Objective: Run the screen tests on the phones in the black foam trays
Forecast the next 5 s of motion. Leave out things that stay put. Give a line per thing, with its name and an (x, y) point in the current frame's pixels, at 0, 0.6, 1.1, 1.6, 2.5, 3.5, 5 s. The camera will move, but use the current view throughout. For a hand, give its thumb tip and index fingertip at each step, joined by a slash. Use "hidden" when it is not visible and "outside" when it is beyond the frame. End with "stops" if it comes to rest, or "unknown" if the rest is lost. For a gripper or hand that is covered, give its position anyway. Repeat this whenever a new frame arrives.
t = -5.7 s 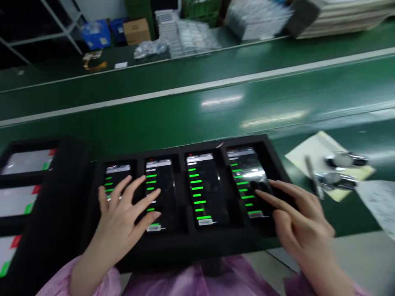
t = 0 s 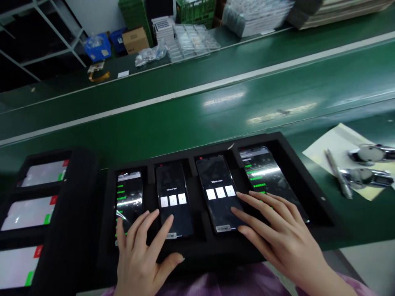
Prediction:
left hand: (176, 248)/(171, 218) (173, 243)/(173, 220) (170, 242)/(172, 220) (173, 228)/(160, 203) (118, 256)/(111, 231) (120, 260)/(113, 231) (186, 231)/(171, 204)
right hand: (243, 222)/(234, 211) (339, 215)/(299, 202) (326, 245)/(287, 220) unknown

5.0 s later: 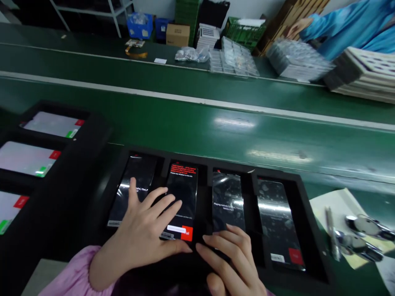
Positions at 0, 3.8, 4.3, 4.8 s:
left hand: (191, 237)/(180, 203) (107, 195)/(118, 180) (92, 240)/(105, 213) (125, 164)/(131, 155)
right hand: (212, 272)/(197, 247) (229, 199)/(223, 181) unknown

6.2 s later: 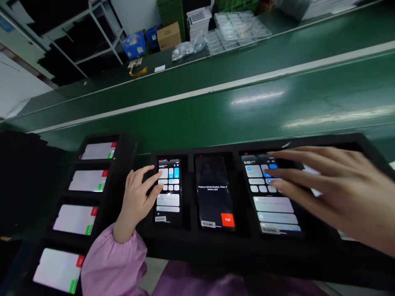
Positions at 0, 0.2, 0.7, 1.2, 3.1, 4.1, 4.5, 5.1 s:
black foam tray with four phones: (241, 196) (241, 196) (241, 196) (241, 196) (241, 196) (241, 196) (218, 155) (208, 109)
left hand: (158, 184)/(161, 174) (158, 185)/(161, 174) (166, 218)/(168, 198) (168, 192)/(163, 172) (207, 188)/(201, 171) (193, 191)/(191, 171) (153, 188)/(136, 169) (240, 164)/(236, 163)
right hand: (278, 185)/(265, 173) (257, 183)/(247, 172) (260, 186)/(250, 172) (256, 202)/(243, 187) (351, 219)/(320, 204) (350, 220)/(324, 204) unknown

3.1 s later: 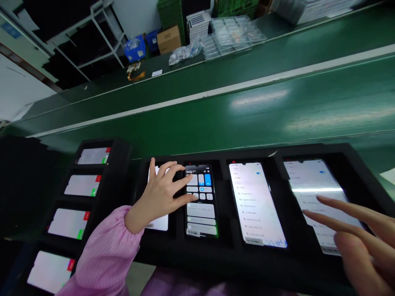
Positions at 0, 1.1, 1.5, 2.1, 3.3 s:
black foam tray with four phones: (227, 204) (227, 204) (214, 158) (206, 111) (206, 111)
left hand: (195, 195)/(191, 178) (181, 198)/(180, 178) (144, 193)/(129, 174) (227, 172)/(225, 170) (266, 203)/(281, 208)

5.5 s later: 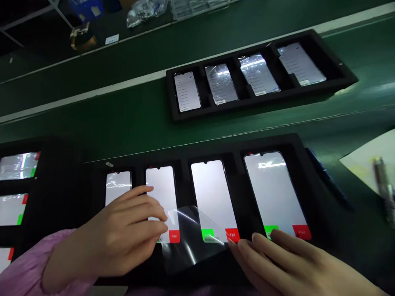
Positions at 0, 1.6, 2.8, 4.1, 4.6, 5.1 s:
clear plastic sheet: (191, 237) (131, 265) hidden (111, 216) (83, 247) (95, 207)
clear screen film with label: (163, 197) (163, 197) (166, 159) (165, 179) (163, 199) (163, 199)
left hand: (155, 223)/(169, 232) (83, 278)/(102, 282) (108, 177)/(113, 172) (92, 244)/(115, 232) (47, 259)/(54, 265) (76, 204)/(76, 194)

